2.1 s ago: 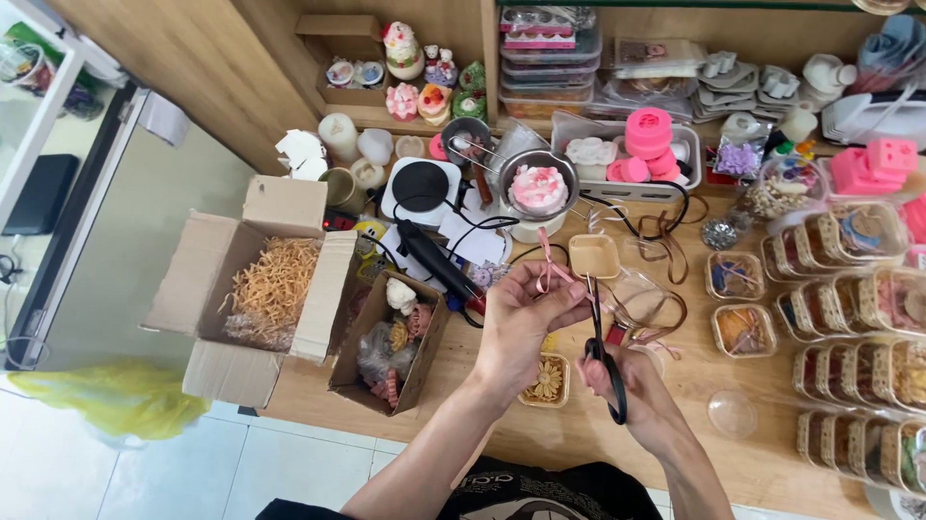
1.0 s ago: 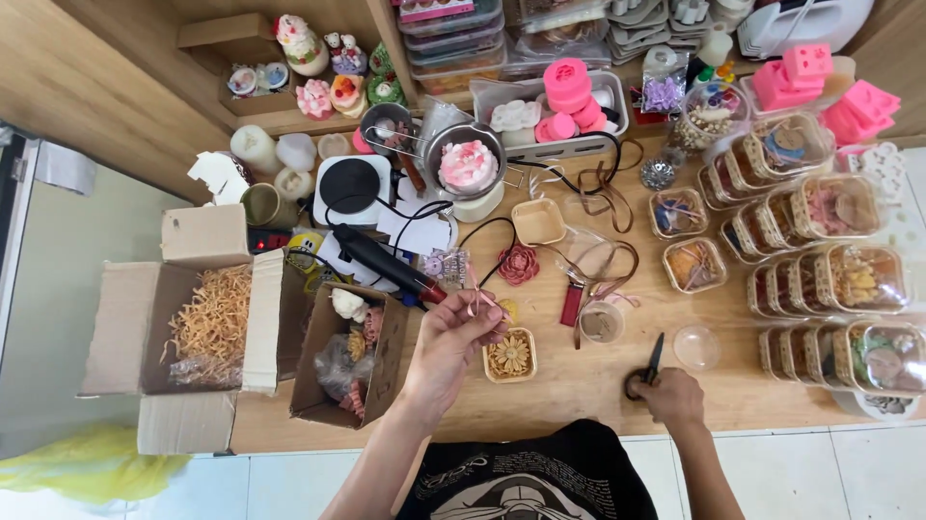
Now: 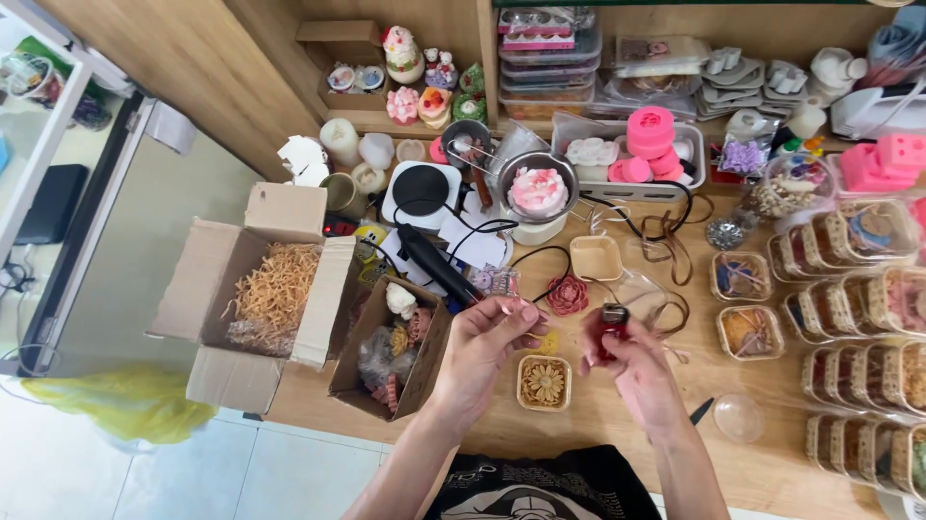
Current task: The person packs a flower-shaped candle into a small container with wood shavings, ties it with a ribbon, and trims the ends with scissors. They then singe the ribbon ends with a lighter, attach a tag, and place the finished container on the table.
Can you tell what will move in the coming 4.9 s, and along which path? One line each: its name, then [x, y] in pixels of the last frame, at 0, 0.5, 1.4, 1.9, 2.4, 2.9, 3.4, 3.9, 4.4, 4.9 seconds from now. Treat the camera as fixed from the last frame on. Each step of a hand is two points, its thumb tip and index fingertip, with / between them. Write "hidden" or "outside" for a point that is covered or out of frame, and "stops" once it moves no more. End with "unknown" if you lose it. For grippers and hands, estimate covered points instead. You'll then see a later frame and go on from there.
pink ribbon bow: [519, 309] [526, 306] [555, 344] [554, 313] [554, 312] [554, 316] [569, 334] [571, 349] [572, 349] [532, 351]
red lighter: [612, 329] [584, 348] [628, 314] [634, 328] [614, 346] [602, 349] [629, 375] [621, 373] [614, 376] [593, 401]
left hand: [524, 311]/[531, 314] [529, 307]/[534, 314] [560, 372]/[564, 361] [550, 323]/[558, 329] [551, 326]/[560, 330] [551, 329]/[558, 334] [563, 341]/[570, 346] [568, 355]/[575, 359] [566, 357]/[572, 361] [531, 354]/[537, 360]
right hand: [617, 336]/[590, 332] [600, 323]/[577, 366] [587, 316]/[576, 320] [583, 332]/[580, 336] [632, 314]/[601, 359] [618, 318]/[588, 360] [666, 342]/[615, 387] [639, 345]/[608, 386] [631, 346]/[598, 378] [591, 396]/[601, 404]

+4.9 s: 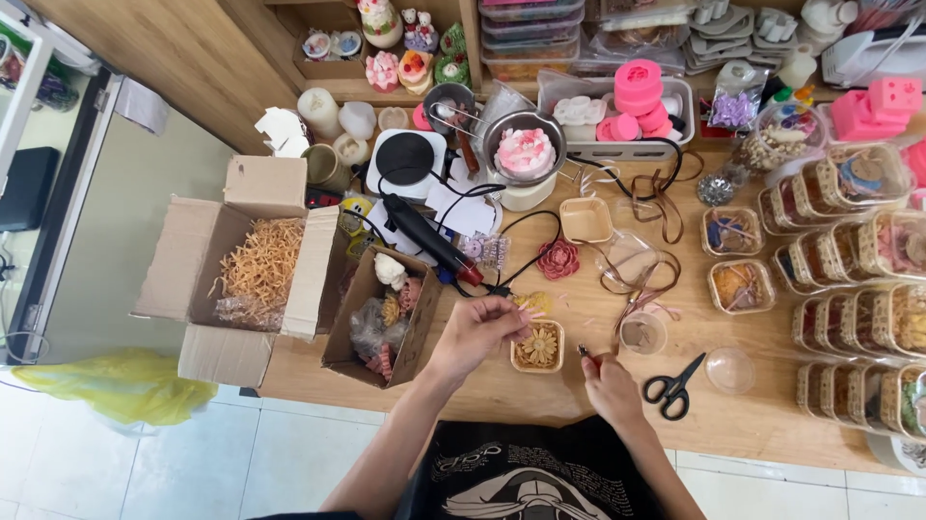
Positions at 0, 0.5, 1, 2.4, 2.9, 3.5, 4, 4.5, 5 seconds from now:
round kraft paper tag: hidden hidden hidden hidden [662, 330] [614, 311] [605, 301] [604, 307] [601, 294]
left hand: [524, 314]/[530, 319] [541, 344]/[543, 338] [531, 331]/[527, 317] [528, 328]/[529, 320] [585, 340]/[587, 336] [597, 316]/[603, 305] [573, 295]/[588, 293] [587, 310]/[591, 309] [579, 304]/[584, 305]
right hand: [587, 356]/[597, 363] [594, 347]/[592, 339] [595, 366]/[595, 359] [656, 339]/[656, 333] [660, 343]/[662, 337] [632, 325]/[627, 308] [631, 307]/[621, 298] [626, 315]/[625, 295] [619, 304]/[616, 305]

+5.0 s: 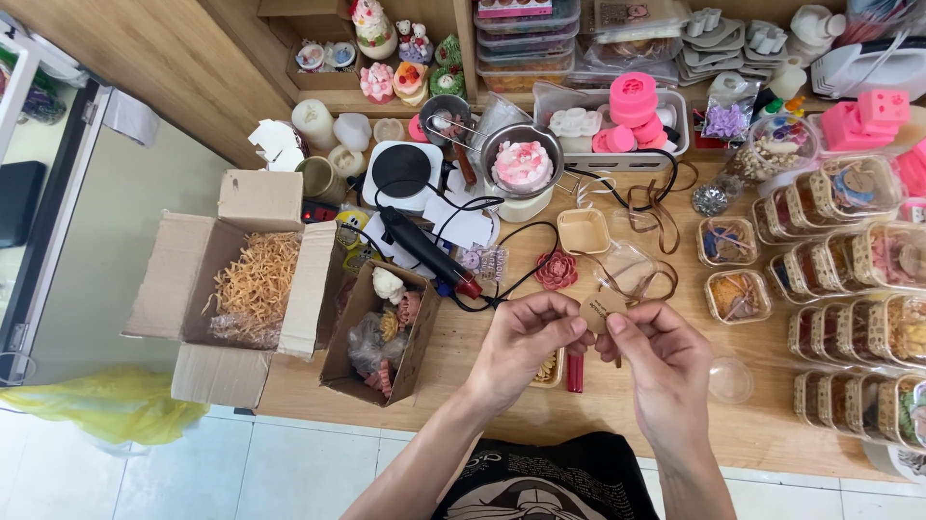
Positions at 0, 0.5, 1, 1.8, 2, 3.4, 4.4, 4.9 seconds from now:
round kraft paper tag: [600, 312] [611, 311] [591, 315] [601, 319] [602, 321] [589, 338] [577, 328] [610, 339]
left hand: [580, 323]/[584, 324] [581, 326]/[579, 323] [573, 318]/[572, 316] [578, 328]/[578, 331] [580, 329]/[578, 331] [571, 354]/[573, 341] [544, 322]/[547, 307] [518, 351]/[508, 355]
right hand: [618, 322]/[616, 322] [622, 321]/[621, 321] [595, 328]/[602, 321] [597, 330]/[594, 318] [596, 332]/[595, 321] [593, 342]/[587, 344] [585, 333]/[576, 325] [622, 344]/[620, 339]

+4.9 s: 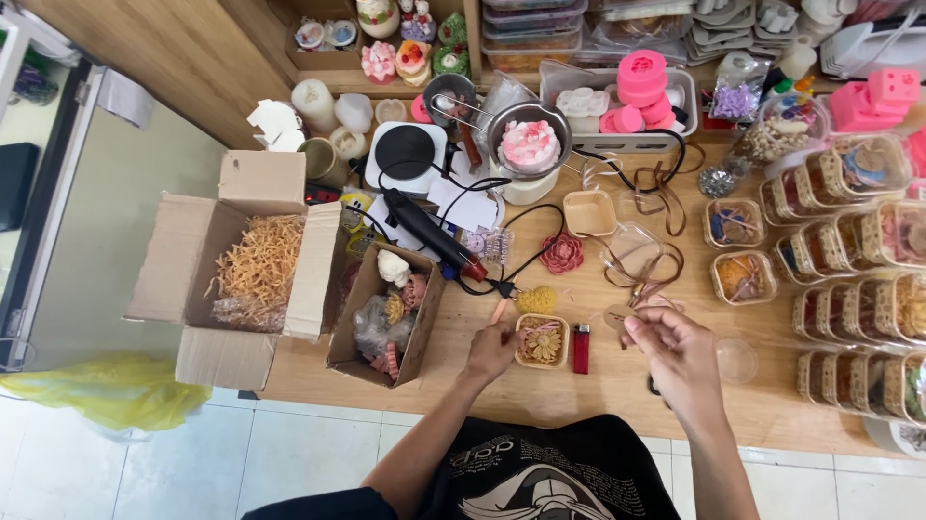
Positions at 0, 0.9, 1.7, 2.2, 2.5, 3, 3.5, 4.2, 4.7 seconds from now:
pink ribbon bow: hidden [551, 276] [554, 286] [543, 281] [581, 275] [602, 253] hidden hidden [598, 254]
small container with cream daisy candle: [540, 341] [540, 300] [539, 311] [525, 307] [562, 297] [584, 279] [581, 278] [588, 279] [585, 285]
round kraft paper tag: [619, 318] [525, 281] [526, 290] [513, 285] [549, 275] [568, 256] [568, 255] [568, 255] [562, 263]
clear square plastic lid: [631, 253] [631, 253] [631, 253] [663, 258] [749, 223] [594, 334] [522, 319] [518, 312] [552, 301]
left hand: [524, 334]/[513, 338] [516, 298]/[498, 309] [503, 298]/[522, 287] [483, 286]/[516, 277] [517, 266]/[572, 264] [532, 257]/[590, 250] [528, 250]/[583, 239] [533, 255]/[583, 235] [526, 263]/[592, 245]
right hand: [632, 322]/[629, 318] [534, 277]/[547, 271] [680, 303]/[703, 288] [657, 251]/[664, 247] [740, 221]/[753, 231] [586, 329]/[603, 281] [563, 344]/[566, 264] [576, 343]/[581, 235] [567, 356]/[640, 205]

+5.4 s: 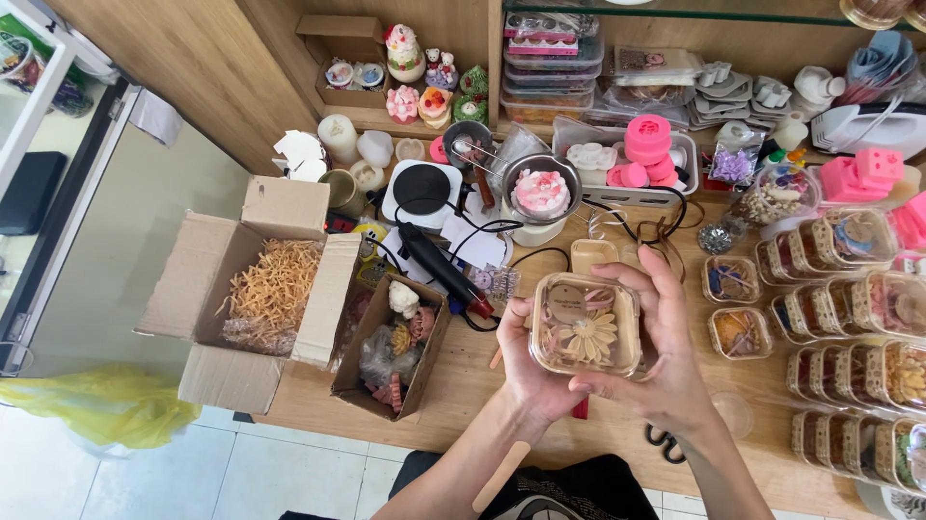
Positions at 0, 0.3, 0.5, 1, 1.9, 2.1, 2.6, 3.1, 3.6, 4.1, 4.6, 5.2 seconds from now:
pink ribbon bow: [599, 296] [602, 292] [601, 290] [588, 284] [580, 285] [578, 279] [579, 271] [578, 274] [576, 292] hidden hidden hidden
small container with cream daisy candle: [586, 325] [591, 321] [588, 319] [577, 312] [567, 316] [567, 310] [563, 300] [564, 302] [554, 322] [578, 312] [589, 324] [789, 433]
round kraft paper tag: [566, 303] [570, 299] [568, 297] [555, 291] [546, 292] [545, 287] [546, 275] [546, 278] [539, 294] [561, 287] [582, 299] hidden
clear square plastic lid: [586, 325] [590, 321] [588, 319] [576, 311] [570, 314] [568, 308] [563, 299] [564, 301] [555, 322] [578, 311] [591, 324] [793, 433]
left hand: [530, 300]/[591, 283] [535, 296]/[594, 281] [533, 293]/[595, 282] [520, 289]/[579, 269] [510, 292]/[571, 270] [511, 288]/[568, 267] [512, 274]/[568, 254] [512, 277]/[573, 258] [499, 289]/[572, 268] [523, 275]/[579, 263] [548, 281]/[598, 283] [704, 377]/[698, 348]
right hand: [573, 389]/[641, 249] [578, 388]/[657, 246] [576, 383]/[658, 242] [570, 376]/[642, 231] [563, 376]/[635, 228] [560, 376]/[624, 226] [567, 371]/[577, 261] [537, 360]/[590, 217] [594, 307]/[597, 261] [553, 361]/[569, 268] [578, 379]/[621, 270] [768, 456]/[841, 423]

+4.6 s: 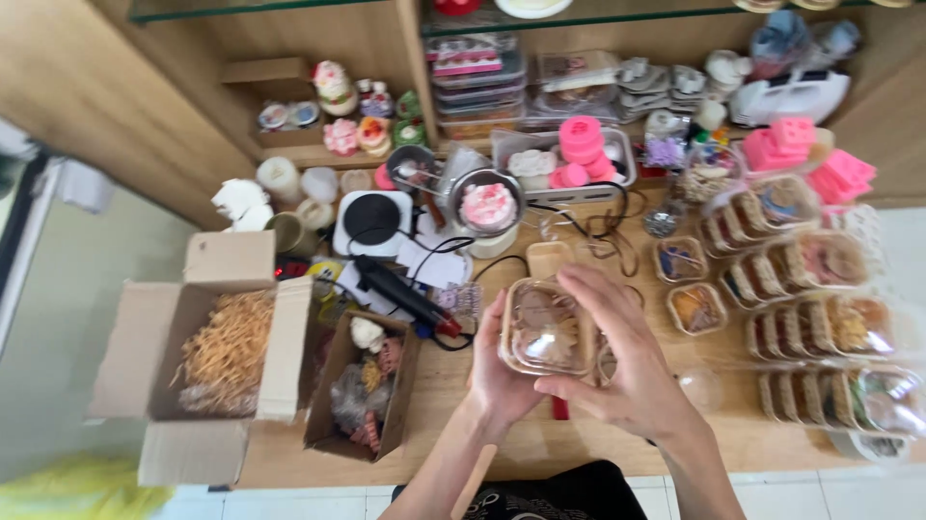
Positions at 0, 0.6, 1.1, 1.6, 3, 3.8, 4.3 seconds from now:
small container with cream daisy candle: [548, 328] [755, 397] [727, 373] [708, 347] [704, 356] stops
clear square plastic lid: [548, 328] [756, 397] [728, 372] [709, 346] [703, 355] stops
empty beige square container: [548, 259] [548, 259] [548, 259] [548, 259] [548, 259] [540, 266] [535, 329]
left hand: [502, 293]/[550, 287] [672, 356]/[662, 329] [689, 325]/[728, 292] [615, 326]/[614, 304] [464, 425]/[464, 407] [411, 440]/[408, 435] [495, 334]/[522, 321]
right hand: [540, 387]/[562, 275] [739, 424]/[797, 380] [735, 403]/[756, 348] [726, 389]/[729, 339] [597, 498]/[579, 461] [535, 299]/[527, 291] [553, 367]/[547, 349]

